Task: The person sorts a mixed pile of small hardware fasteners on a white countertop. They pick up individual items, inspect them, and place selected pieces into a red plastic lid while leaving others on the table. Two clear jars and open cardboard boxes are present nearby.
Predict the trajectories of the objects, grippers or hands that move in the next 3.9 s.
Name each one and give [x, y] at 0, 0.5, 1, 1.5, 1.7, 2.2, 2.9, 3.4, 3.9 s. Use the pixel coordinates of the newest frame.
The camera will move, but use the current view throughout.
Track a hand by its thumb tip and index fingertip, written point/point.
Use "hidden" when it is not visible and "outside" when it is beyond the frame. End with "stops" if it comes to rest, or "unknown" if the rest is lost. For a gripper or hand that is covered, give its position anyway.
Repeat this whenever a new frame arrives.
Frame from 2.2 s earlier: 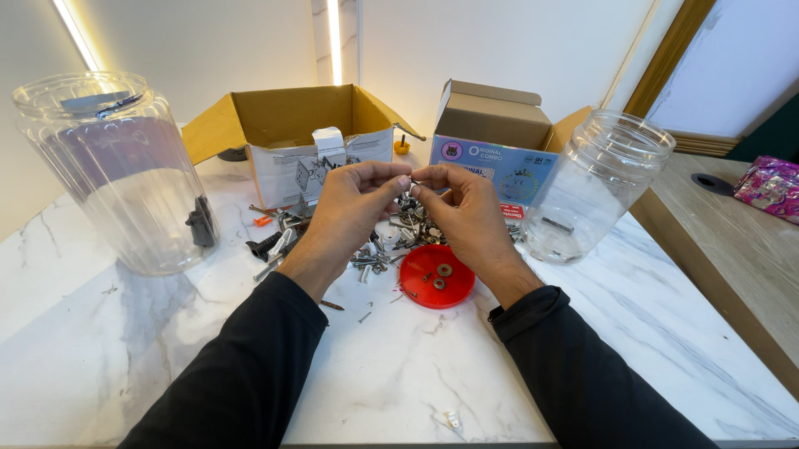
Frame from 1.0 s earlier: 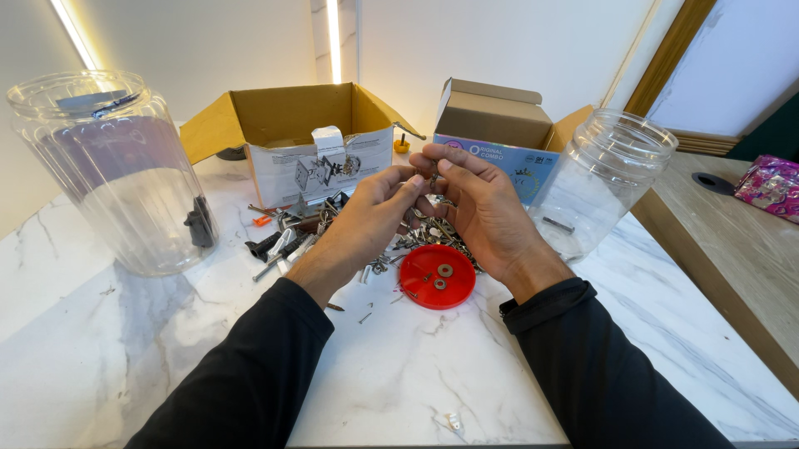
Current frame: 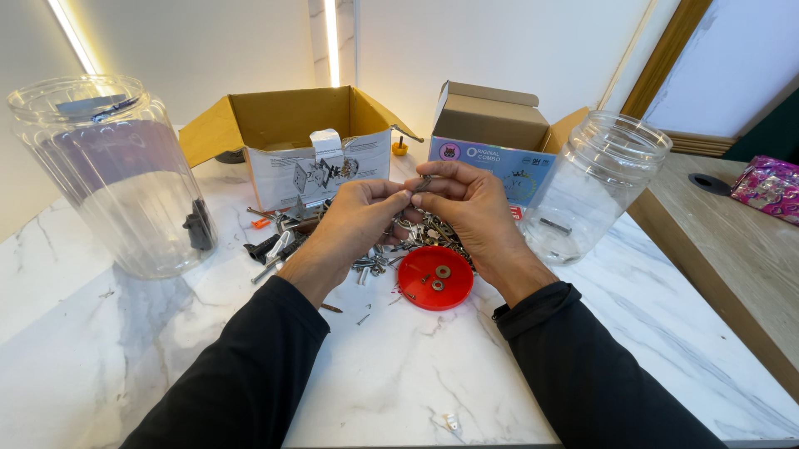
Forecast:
small dark metal screw: [421, 186] [397, 205] hidden hidden hidden hidden hidden hidden hidden
left hand: [408, 190]/[418, 196] [406, 172]/[418, 178] [363, 140]/[377, 125] [299, 138]/[307, 129] [308, 125]/[324, 117] [386, 229]/[397, 199] [403, 226]/[406, 220] [388, 230]/[403, 201] [388, 225]/[397, 204]
right hand: [419, 197]/[418, 174] [414, 194]/[416, 181] [422, 182]/[429, 174] [410, 206]/[412, 201] [408, 215]/[410, 209] [423, 225]/[419, 214] [423, 226]/[415, 222] [412, 235]/[410, 228] [414, 233]/[411, 227]

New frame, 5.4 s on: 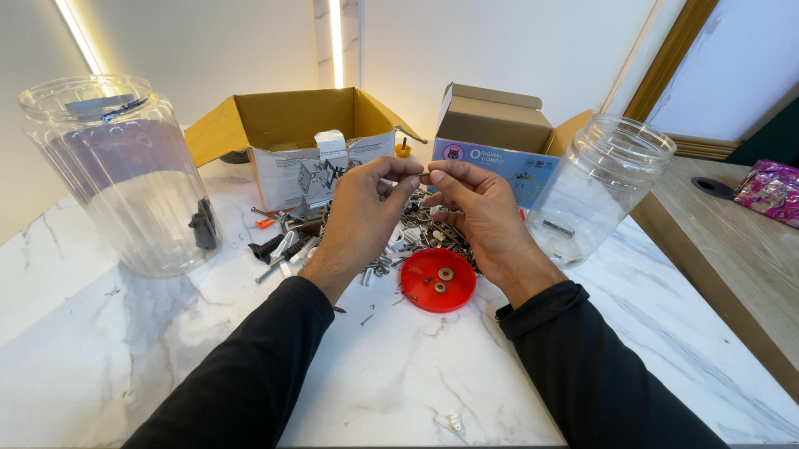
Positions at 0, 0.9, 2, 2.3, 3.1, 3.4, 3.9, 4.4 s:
left hand: [415, 179]/[419, 172] [417, 174]/[423, 161] [426, 213]/[427, 205] [421, 219]/[421, 212] [392, 220]/[387, 205] [385, 231]/[384, 221] [389, 228]/[390, 221] [393, 225]/[393, 220]
right hand: [438, 175]/[431, 173] [423, 189]/[425, 165] [631, 123]/[629, 120] [623, 121]/[626, 119] [405, 212]/[410, 203] [423, 221]/[415, 215] [429, 213]/[423, 203] [432, 211]/[424, 198]

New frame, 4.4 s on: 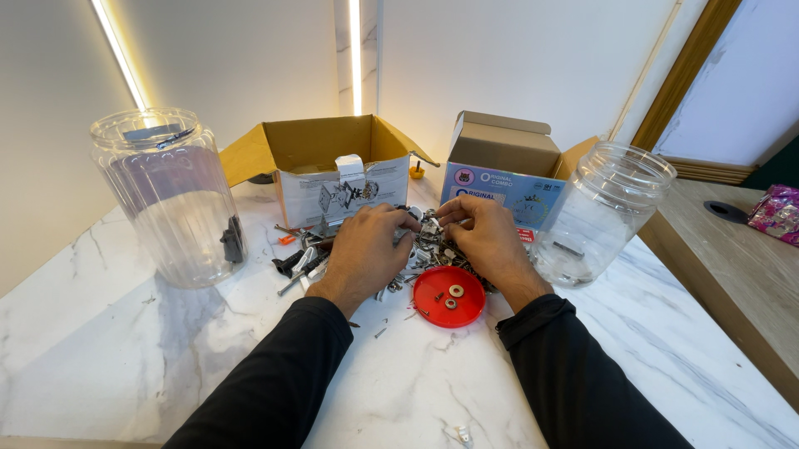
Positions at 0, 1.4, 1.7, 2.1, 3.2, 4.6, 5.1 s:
white plastic cable clip: hidden hidden hidden hidden [418, 212] [436, 188] [413, 192]
curved metal screw hook: hidden hidden hidden hidden [439, 205] hidden [441, 239]
left hand: [413, 238]/[412, 233] [408, 230]/[411, 224] [411, 237]/[412, 221] [419, 244]/[415, 226] [421, 224]/[413, 207] [403, 200]/[414, 192] [414, 193]/[423, 201]
right hand: [448, 226]/[441, 214] [431, 240]/[422, 222] [434, 237]/[420, 220] [429, 233]/[417, 213] [440, 212]/[437, 195] [450, 193]/[449, 184] [437, 196]/[433, 199]

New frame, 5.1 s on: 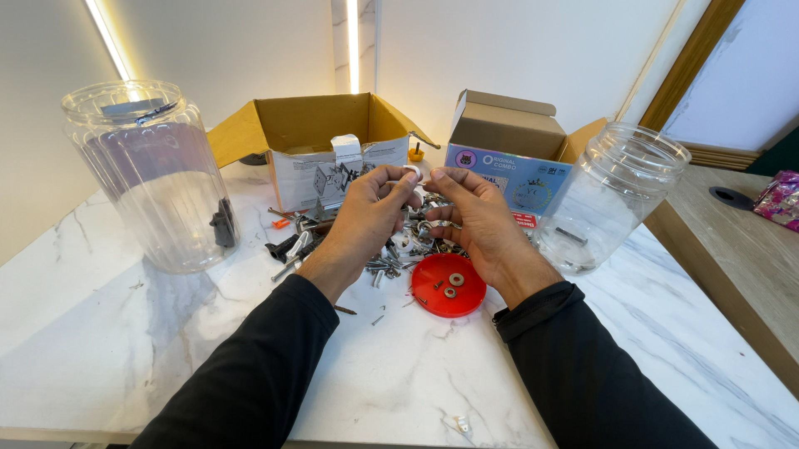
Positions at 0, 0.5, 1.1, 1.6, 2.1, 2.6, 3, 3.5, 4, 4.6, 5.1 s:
white plastic cable clip: hidden hidden hidden hidden hidden hidden hidden hidden hidden [394, 214] [373, 154]
left hand: [413, 174]/[422, 183] [408, 169]/[428, 191] [378, 156]/[401, 191] [361, 134]/[365, 155] [333, 146]/[332, 137] [404, 228]/[399, 213] [391, 226]/[395, 222] [394, 233]/[396, 226] [394, 217]/[393, 204] [397, 225]/[395, 212] [376, 160]/[365, 157]
right hand: [437, 177]/[432, 181] [420, 188]/[417, 180] [406, 200]/[409, 190] [425, 186]/[430, 183] [414, 194]/[421, 192] [429, 190]/[435, 183] stops

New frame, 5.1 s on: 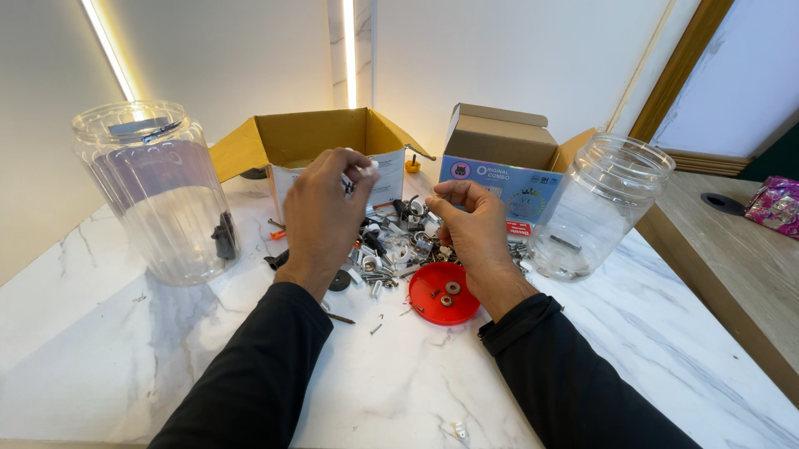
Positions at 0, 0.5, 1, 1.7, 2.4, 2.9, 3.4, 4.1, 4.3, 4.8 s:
curved metal screw hook: hidden hidden hidden [422, 203] [409, 182] [410, 187] [407, 180] [415, 184] [477, 148] hidden
white plastic cable clip: [370, 168] [315, 151] hidden hidden hidden hidden hidden hidden hidden hidden
left hand: [373, 174]/[363, 172] [315, 156]/[302, 154] [313, 161]/[309, 161] [420, 206]/[419, 193] [390, 173]/[408, 180] [396, 177]/[412, 184] [388, 171]/[404, 176] [397, 180]/[411, 180] [412, 199]/[415, 192] [413, 220]/[413, 216]
right hand: [428, 201]/[433, 195] [427, 201]/[433, 195] [421, 202]/[427, 190] [438, 190]/[445, 186] [434, 186]/[429, 183] [431, 187]/[428, 186] [431, 189]/[429, 184] [444, 181]/[439, 176] [493, 160]/[496, 152] [496, 167]/[501, 152]

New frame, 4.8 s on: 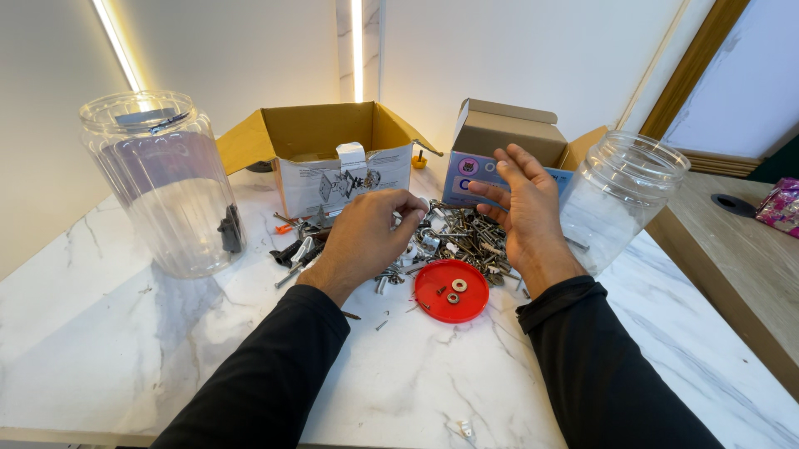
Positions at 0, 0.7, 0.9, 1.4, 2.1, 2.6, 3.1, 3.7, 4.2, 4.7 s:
white plastic cable clip: hidden hidden hidden hidden hidden hidden hidden [390, 150] [411, 158] [419, 168]
left hand: [421, 215]/[420, 211] [403, 238]/[405, 224] [400, 237]/[404, 227] [395, 236]/[406, 228] [396, 246]/[405, 217] [400, 241]/[411, 212] [395, 223]/[417, 197] [383, 146]/[369, 117] [397, 154]/[394, 129] [405, 176]/[409, 165]
right hand: [505, 163]/[510, 147] [430, 229]/[426, 225] [431, 230]/[422, 227] [418, 240]/[420, 236] [422, 231]/[425, 224] [427, 229]/[423, 217] [428, 208]/[430, 197] [423, 191]/[429, 179] [411, 173]/[412, 165] [426, 183]/[420, 169]

